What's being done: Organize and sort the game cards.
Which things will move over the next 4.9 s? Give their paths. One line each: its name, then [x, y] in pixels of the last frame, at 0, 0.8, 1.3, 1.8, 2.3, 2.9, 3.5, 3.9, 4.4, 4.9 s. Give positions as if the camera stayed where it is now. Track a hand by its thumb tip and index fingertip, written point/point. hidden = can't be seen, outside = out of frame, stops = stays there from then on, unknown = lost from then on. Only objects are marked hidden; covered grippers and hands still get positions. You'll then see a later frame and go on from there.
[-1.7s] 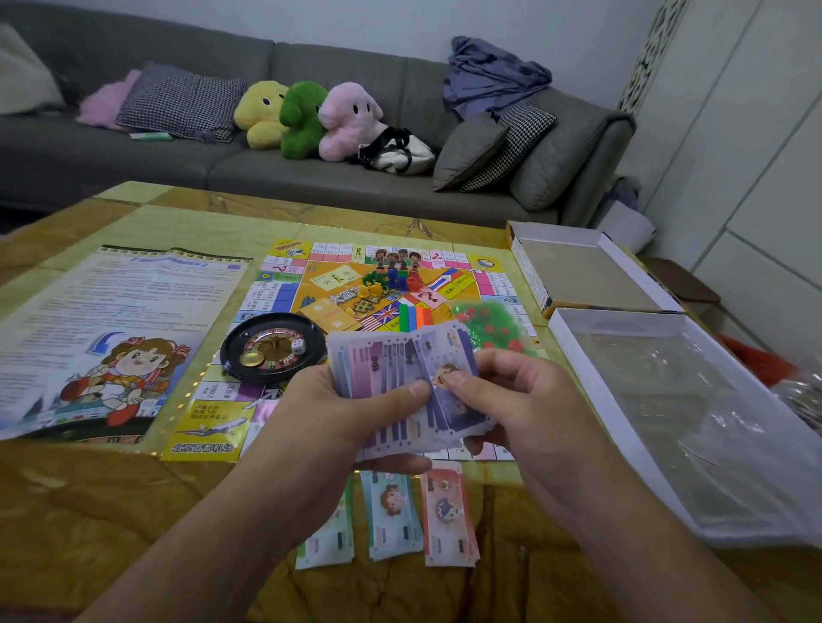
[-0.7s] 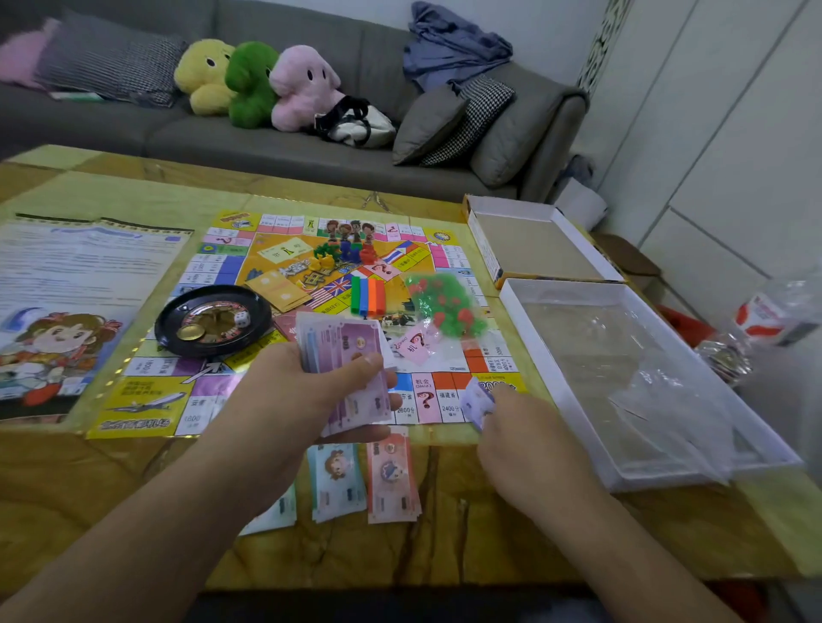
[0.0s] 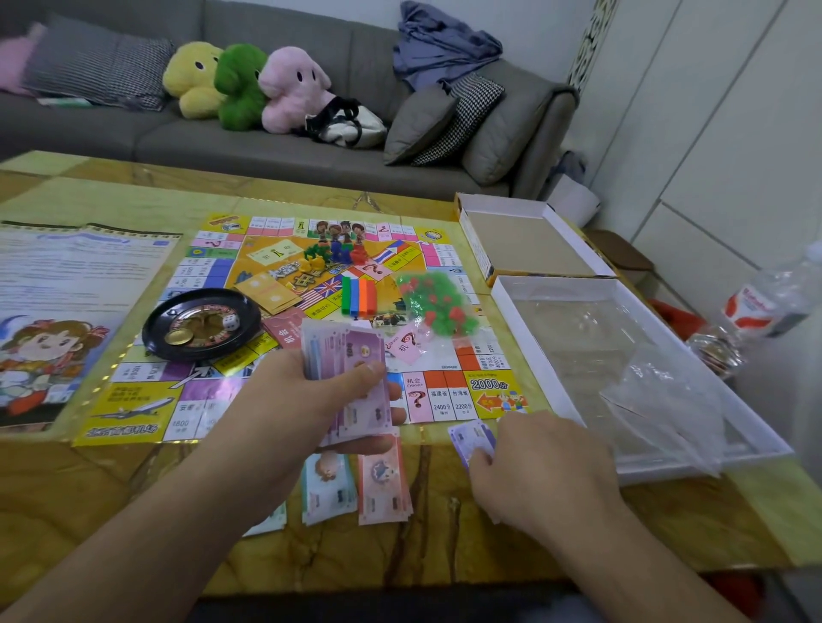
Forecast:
mixed-color stack of play money: [351, 382] [378, 379] [363, 373] [351, 373] [351, 368] [347, 372] [336, 356] [336, 355] [334, 353] [339, 360]
bunch of indigo play money: [474, 443] [487, 482] stops
bunch of purple play money: hidden hidden [415, 362] [414, 367] [425, 365] [429, 365] [456, 409] [430, 449] [420, 451] [437, 473]
left hand: [381, 364]/[376, 360] [395, 392]/[408, 363] [381, 367]/[394, 356] [386, 380]/[391, 355] [383, 376]/[384, 354] [384, 375]/[378, 359] [362, 355]/[358, 343] [362, 349]/[354, 333] [361, 348]/[352, 332] [369, 356]/[357, 340]
right hand: [473, 437]/[498, 443] [442, 389]/[434, 383] [416, 353]/[411, 355] [414, 355]/[403, 351] [428, 352]/[415, 340] [434, 348]/[422, 340] [464, 379]/[453, 399] [427, 449]/[441, 437] [394, 450]/[427, 417] [416, 412]/[425, 393]

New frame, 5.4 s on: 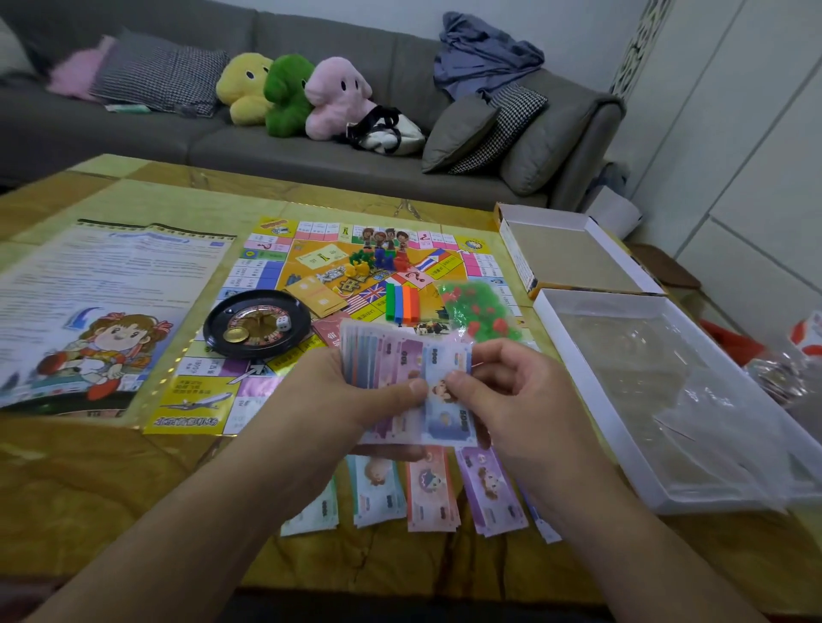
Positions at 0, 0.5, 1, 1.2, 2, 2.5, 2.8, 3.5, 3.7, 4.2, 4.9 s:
mixed-color stack of play money: [389, 383] [168, 305] [175, 302] [179, 302] [373, 369] [390, 377] [378, 377] [397, 373] [386, 369] [395, 375] [412, 394]
light blue play banknote: [448, 390] [204, 464] [132, 491] [121, 499] [113, 473] stops
bunch of purple play money: hidden hidden hidden hidden [422, 373] [452, 380] [454, 379] [493, 374] [510, 431] [483, 474] [493, 489]
left hand: [425, 390]/[420, 376] [198, 315]/[185, 305] [203, 309]/[194, 300] [208, 304]/[201, 300] [410, 377]/[414, 364] [425, 381]/[429, 365] [419, 377]/[418, 361] [427, 378]/[417, 359] [416, 373]/[404, 354] [425, 378]/[413, 356] [437, 389]/[447, 377]
right hand: [448, 373]/[455, 364] [198, 462]/[198, 445] [110, 465]/[138, 474] [106, 466]/[127, 477] [427, 357]/[433, 370] [449, 359]/[448, 358] [450, 363]/[443, 354] [489, 364]/[487, 349] [491, 411]/[501, 407] [476, 457]/[496, 440] [473, 382]/[476, 400]

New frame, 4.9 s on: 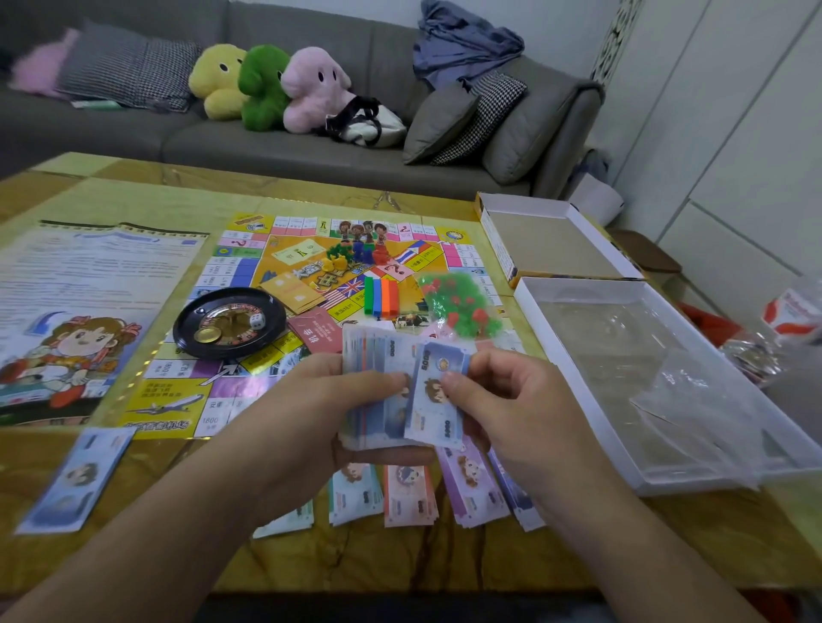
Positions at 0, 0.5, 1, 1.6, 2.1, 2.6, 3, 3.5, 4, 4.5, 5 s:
mixed-color stack of play money: [383, 388] [369, 385] [366, 385] [365, 383] [361, 376] [363, 378] [304, 349] [89, 286] [107, 290] [256, 347] [338, 352]
bunch of light blue play money: [437, 393] [432, 389] [429, 388] [439, 383] [444, 374] [411, 372] [380, 372] [73, 459] [65, 473] stops
red play banknote: hidden hidden hidden [367, 380] [376, 378] [373, 373] [302, 355] [61, 289] [70, 292] [270, 359] [399, 356]
left hand: [407, 382]/[418, 369] [403, 382]/[405, 371] [398, 383]/[403, 371] [397, 370]/[401, 365] [385, 368]/[385, 361] [402, 385]/[396, 388] [320, 350]/[324, 350] [113, 291]/[107, 285] [129, 291]/[129, 287] [290, 367]/[297, 357] [364, 361]/[370, 354]
right hand: [444, 373]/[449, 391] [432, 371]/[439, 390] [423, 371]/[419, 366] [428, 368]/[424, 353] [441, 357]/[439, 349] [413, 372]/[405, 371] [399, 371]/[405, 376] [112, 438]/[110, 436] [128, 422]/[131, 416] [311, 350]/[320, 368] [416, 349]/[415, 353]

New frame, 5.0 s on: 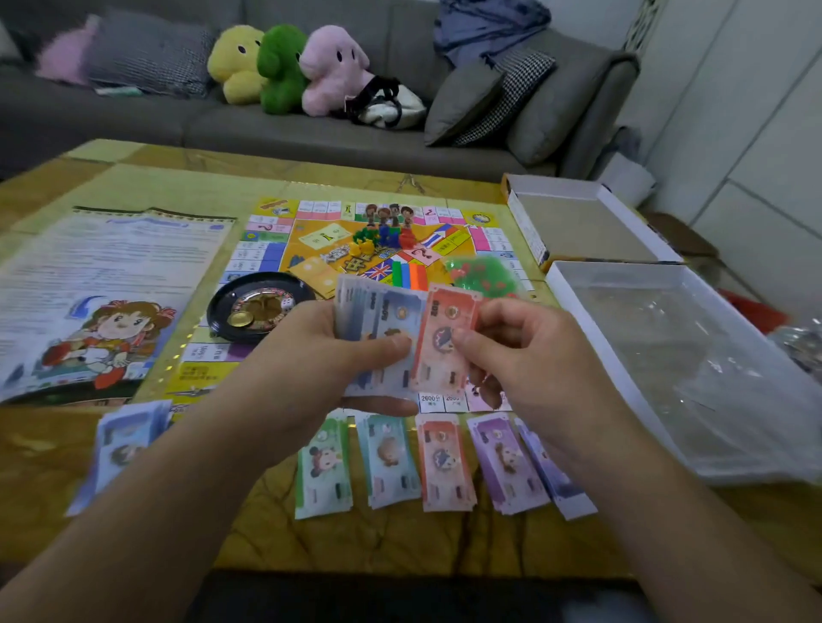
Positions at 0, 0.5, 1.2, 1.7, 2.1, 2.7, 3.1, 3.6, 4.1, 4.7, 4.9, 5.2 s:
mixed-color stack of play money: [379, 337] [374, 342] [404, 361] [405, 370] [395, 359] [392, 358] [382, 355] [382, 357] [261, 290] [58, 276] [108, 286] [241, 327]
red play banknote: [444, 340] [443, 451] [446, 471] stops
bunch of light blue play money: hidden hidden [427, 370] [454, 380] [454, 370] [460, 365] [463, 361] [439, 372] [392, 372] [118, 460] stops
left hand: [406, 346]/[410, 338] [396, 344]/[394, 327] [433, 379]/[433, 368] [432, 371]/[441, 358] [427, 360]/[433, 345] [420, 348]/[429, 340] [420, 349]/[423, 343] [421, 362]/[431, 358] [293, 291]/[303, 307] [92, 267]/[114, 278] [137, 276]/[164, 288] [270, 338]/[282, 337]
right hand: [457, 334]/[456, 338] [442, 434]/[460, 455] [454, 347]/[461, 374] [447, 351]/[442, 344] [449, 345]/[437, 338] [451, 340]/[444, 340] [456, 336]/[449, 335] [433, 338]/[425, 340] [405, 365]/[401, 364] [119, 436]/[158, 394] [162, 405]/[164, 397] [298, 317]/[309, 330]

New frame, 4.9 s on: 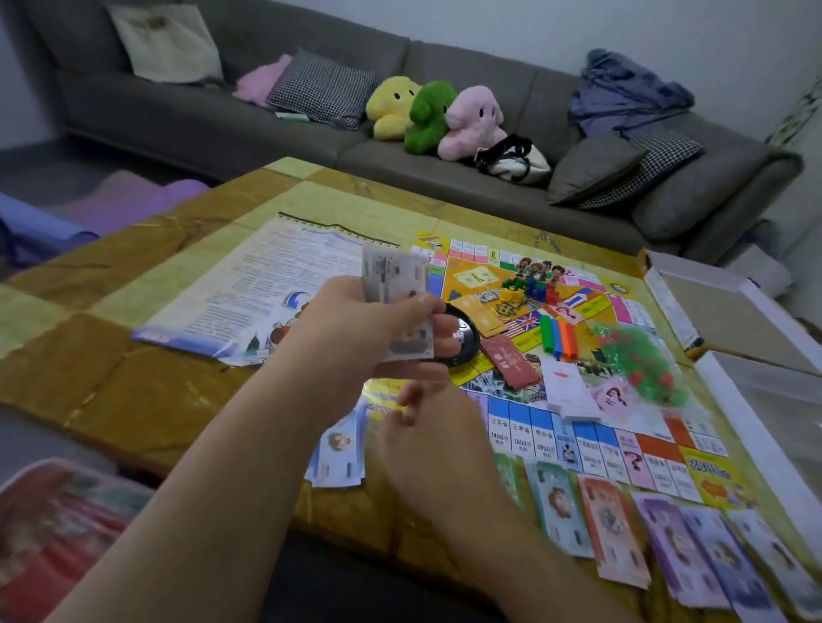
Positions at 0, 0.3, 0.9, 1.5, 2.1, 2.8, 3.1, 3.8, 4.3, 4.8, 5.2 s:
mixed-color stack of play money: [399, 303] [498, 361] [653, 434] [689, 460] [676, 454] [659, 447] [666, 454] [665, 457] [670, 452] [663, 456] [660, 461]
bunch of gray play money: hidden hidden [687, 452] [748, 482] [756, 479] [734, 480] [739, 482] [737, 480] [745, 472] [726, 468] [809, 543]
left hand: [431, 302]/[431, 312] [530, 378]/[525, 377] [678, 450]/[685, 448] [728, 468]/[747, 482] [709, 458]/[724, 460] [688, 447]/[686, 448] [706, 446]/[695, 457] [700, 451]/[703, 456] [692, 449]/[704, 461] [688, 457]/[693, 470] [685, 458]/[682, 457]
right hand: [395, 406]/[397, 400] [566, 367]/[546, 376] [680, 427]/[682, 428] [740, 456]/[729, 459] [742, 453]/[736, 447] [732, 459]/[720, 447] [732, 459]/[723, 450] [730, 458]/[719, 450] [741, 446]/[739, 439] [716, 464]/[711, 436] outside/[796, 506]

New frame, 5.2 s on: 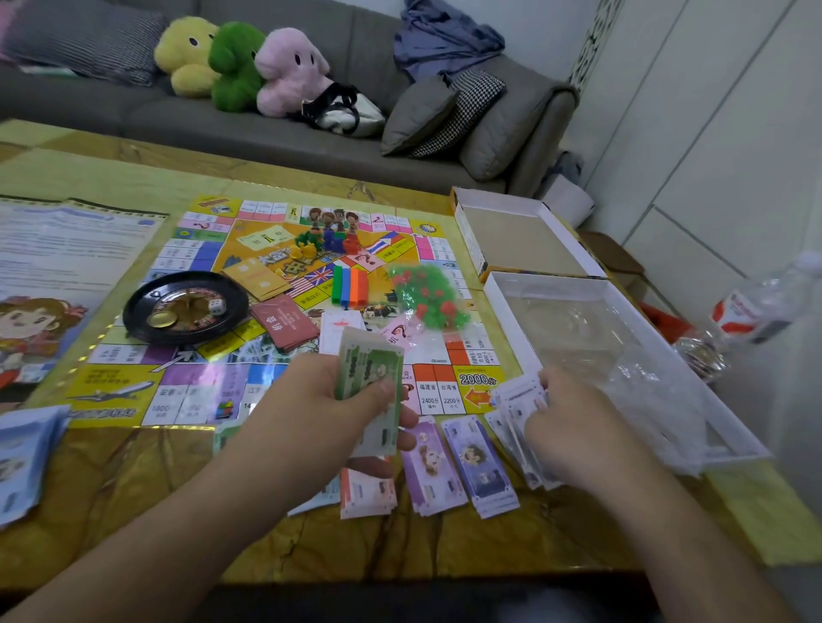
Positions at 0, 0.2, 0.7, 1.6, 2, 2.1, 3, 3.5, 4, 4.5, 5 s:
mixed-color stack of play money: [369, 389] [372, 393] [365, 389] [387, 387] [372, 383] [373, 381] [371, 376] [357, 376] [337, 371] [215, 319] [181, 328]
bunch of gray play money: [525, 424] [521, 429] [506, 414] hidden hidden hidden hidden hidden [541, 449] stops
bunch of green play money: hidden hidden hidden [411, 387] [410, 380] [414, 378] [419, 371] [416, 373] [392, 377] [359, 388] [220, 458]
left hand: [387, 380]/[394, 379] [389, 381]/[397, 385] [388, 374]/[394, 373] [397, 368]/[428, 376] [388, 383]/[402, 376] [388, 374]/[404, 373] [379, 356]/[402, 379] [381, 361]/[398, 384] [372, 364]/[379, 375] [237, 304]/[247, 312] [205, 315]/[216, 323]
right hand: [538, 417]/[517, 395] [528, 428]/[520, 405] [500, 447]/[519, 398] [407, 375]/[408, 376] [411, 373]/[405, 374] [415, 372]/[408, 371] [427, 364]/[414, 358] [422, 365]/[407, 354] [400, 360]/[376, 362] [366, 380]/[353, 373] [218, 452]/[244, 412]

